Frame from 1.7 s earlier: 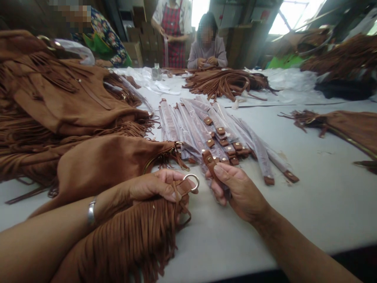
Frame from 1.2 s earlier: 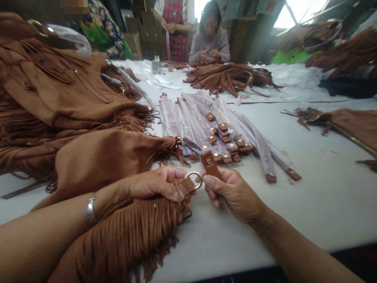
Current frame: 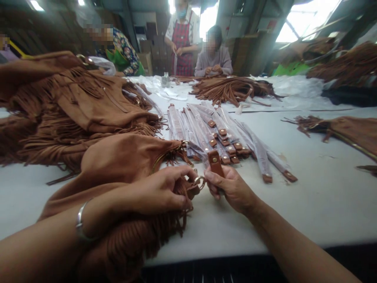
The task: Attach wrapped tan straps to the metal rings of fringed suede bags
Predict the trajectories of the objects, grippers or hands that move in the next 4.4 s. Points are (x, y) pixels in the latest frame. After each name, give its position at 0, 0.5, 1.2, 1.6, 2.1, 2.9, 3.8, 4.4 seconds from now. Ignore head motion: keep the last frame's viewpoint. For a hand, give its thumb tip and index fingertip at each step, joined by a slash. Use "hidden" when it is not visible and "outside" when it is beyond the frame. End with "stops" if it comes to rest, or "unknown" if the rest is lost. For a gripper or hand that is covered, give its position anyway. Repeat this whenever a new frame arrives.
fringed tan suede bag: (118, 185) (131, 194) (136, 184) (133, 184) (114, 206) (106, 198) (103, 193) (99, 192)
plastic-wrapped tan strap: (216, 167) (217, 177) (218, 169) (216, 176) (217, 176) (228, 179) (226, 184) (221, 192)
left hand: (192, 206)/(199, 187) (197, 211)/(205, 193) (190, 200)/(196, 185) (198, 216)/(202, 199) (202, 208)/(198, 196) (202, 204)/(187, 198) (200, 210)/(188, 203) (194, 212)/(187, 205)
right hand: (206, 172)/(208, 180) (207, 183)/(209, 193) (208, 176)/(210, 189) (205, 191)/(210, 198) (206, 184)/(208, 195) (221, 207)/(236, 224) (211, 219)/(225, 229) (205, 216)/(217, 233)

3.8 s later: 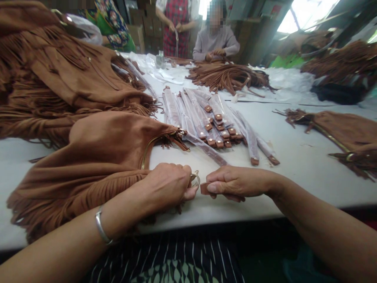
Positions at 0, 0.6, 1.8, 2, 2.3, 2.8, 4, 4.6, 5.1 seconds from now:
plastic-wrapped tan strap: (220, 160) (215, 169) (222, 173) (223, 169) (219, 171) (223, 175) (219, 182) (216, 180) (217, 184)
left hand: (194, 185)/(183, 180) (189, 186)/(182, 181) (188, 187)/(181, 184) (189, 182)/(179, 180) (187, 181)/(178, 183) (187, 182)/(177, 183) (193, 189)/(184, 185) (191, 186)/(187, 184) (195, 196)/(191, 192)
right hand: (206, 189)/(217, 199) (200, 189)/(210, 202) (201, 190)/(206, 197) (200, 185)/(204, 193) (195, 183)/(197, 194) (200, 189)/(198, 191) (200, 195)/(199, 203) (199, 196)/(199, 201) (204, 200)/(205, 206)

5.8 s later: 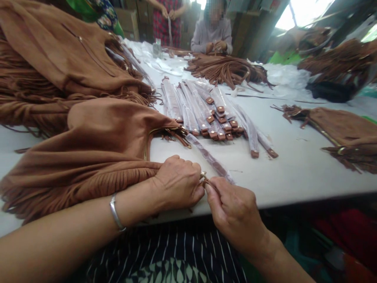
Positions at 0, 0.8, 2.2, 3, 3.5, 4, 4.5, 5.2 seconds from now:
plastic-wrapped tan strap: (223, 171) (212, 168) (218, 166) (213, 160) (210, 151) (213, 154) (215, 158) (212, 155)
left hand: (200, 183)/(191, 179) (199, 183)/(191, 182) (196, 176)/(190, 175) (196, 176)/(188, 177) (191, 175)/(189, 175) (194, 176)/(191, 176) (202, 177)/(193, 178) (203, 188)/(197, 177)
right hand: (210, 186)/(207, 193) (209, 186)/(211, 195) (206, 180)/(211, 189) (204, 173)/(213, 184) (203, 167)/(207, 178) (203, 169)/(212, 178) (206, 178)/(221, 190) (209, 173)/(217, 182)

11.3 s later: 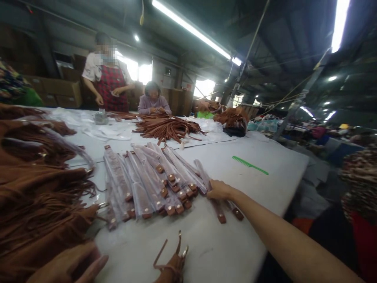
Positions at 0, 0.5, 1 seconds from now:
plastic-wrapped tan strap: (210, 189) (211, 164) (182, 149)
right hand: (208, 190)/(210, 186) (204, 164)/(205, 165) (182, 154)/(182, 152)

